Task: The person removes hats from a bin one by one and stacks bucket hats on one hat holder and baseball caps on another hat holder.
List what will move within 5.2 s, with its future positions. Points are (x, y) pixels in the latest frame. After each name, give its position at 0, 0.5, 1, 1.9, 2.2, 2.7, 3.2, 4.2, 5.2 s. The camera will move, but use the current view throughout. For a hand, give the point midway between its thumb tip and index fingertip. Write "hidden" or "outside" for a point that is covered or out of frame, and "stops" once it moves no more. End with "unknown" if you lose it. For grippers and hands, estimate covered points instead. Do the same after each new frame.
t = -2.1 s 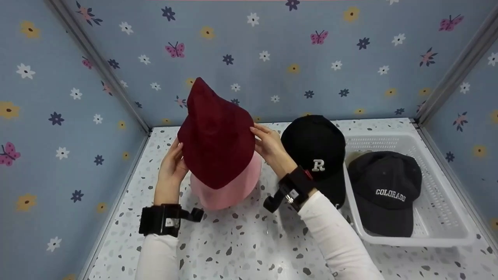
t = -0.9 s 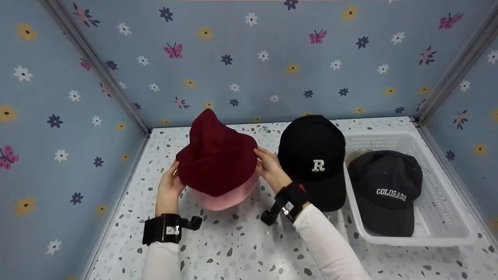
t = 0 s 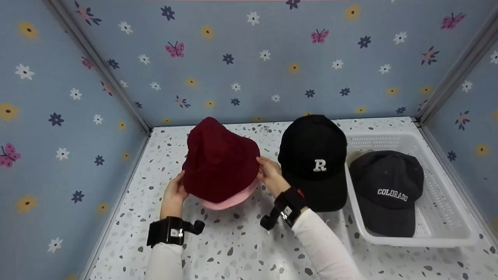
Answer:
right hand: (250, 153) (251, 160) (251, 165) (248, 169) (247, 172) (247, 172) (252, 169) (287, 163) (360, 143)

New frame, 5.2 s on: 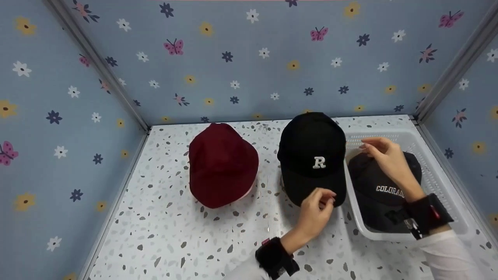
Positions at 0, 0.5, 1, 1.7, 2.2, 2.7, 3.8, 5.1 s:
dark gray COLORADO baseball cap: (384, 187) (384, 187) (384, 187) (385, 187) (384, 188) (385, 187) (393, 169) (386, 161)
left hand: (327, 194) (347, 215) (353, 212) (357, 214) (358, 215) (357, 214) (350, 212) (340, 190)
right hand: (359, 140) (379, 139) (391, 142) (388, 148) (383, 160) (390, 163) (417, 143) (416, 137)

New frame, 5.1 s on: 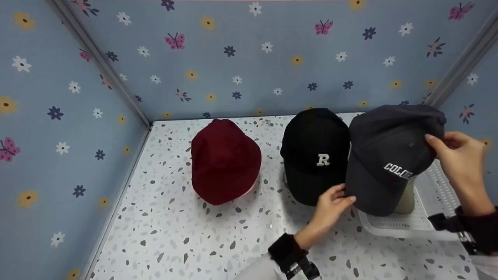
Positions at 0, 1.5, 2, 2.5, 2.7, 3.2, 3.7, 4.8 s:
dark gray COLORADO baseball cap: (393, 159) (362, 144) (351, 133) (342, 128) (342, 128) (340, 129) (339, 132) (334, 128)
left hand: (344, 188) (321, 175) (311, 169) (306, 166) (304, 166) (303, 167) (292, 142) (282, 105)
right hand: (424, 134) (397, 142) (390, 149) (366, 160) (362, 160) (361, 160) (362, 161) (358, 156)

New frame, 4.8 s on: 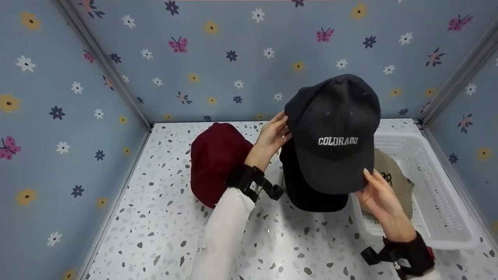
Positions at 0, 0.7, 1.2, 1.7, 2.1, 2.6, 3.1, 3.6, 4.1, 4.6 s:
dark gray COLORADO baseball cap: (334, 134) (327, 133) (322, 136) (321, 141) (319, 145) (318, 149) (317, 152) (317, 158) stops
left hand: (282, 110) (278, 111) (276, 118) (276, 124) (279, 130) (279, 136) (278, 140) stops
right hand: (357, 162) (349, 160) (344, 165) (343, 169) (344, 173) (341, 176) (339, 180) (338, 184) (336, 185) (350, 158)

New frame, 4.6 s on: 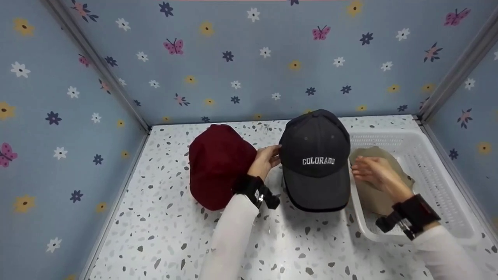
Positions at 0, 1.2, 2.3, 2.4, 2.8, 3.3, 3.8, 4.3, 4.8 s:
left hand: (276, 144) (276, 140) (277, 145) (276, 144) (271, 142) (271, 140) (303, 156) (350, 187) (367, 208)
right hand: (349, 156) (338, 136) (337, 147) (338, 147) (338, 144) (349, 143) (370, 146) (379, 148) (385, 148)

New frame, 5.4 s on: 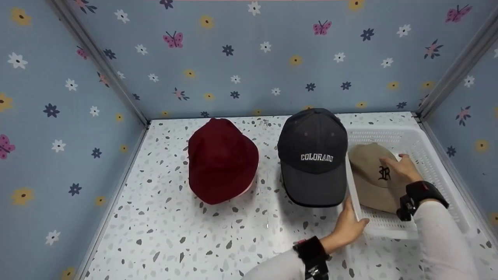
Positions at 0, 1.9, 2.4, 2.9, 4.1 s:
khaki baseball cap with black letter: (380, 177) hidden (384, 182) (388, 168) (408, 142)

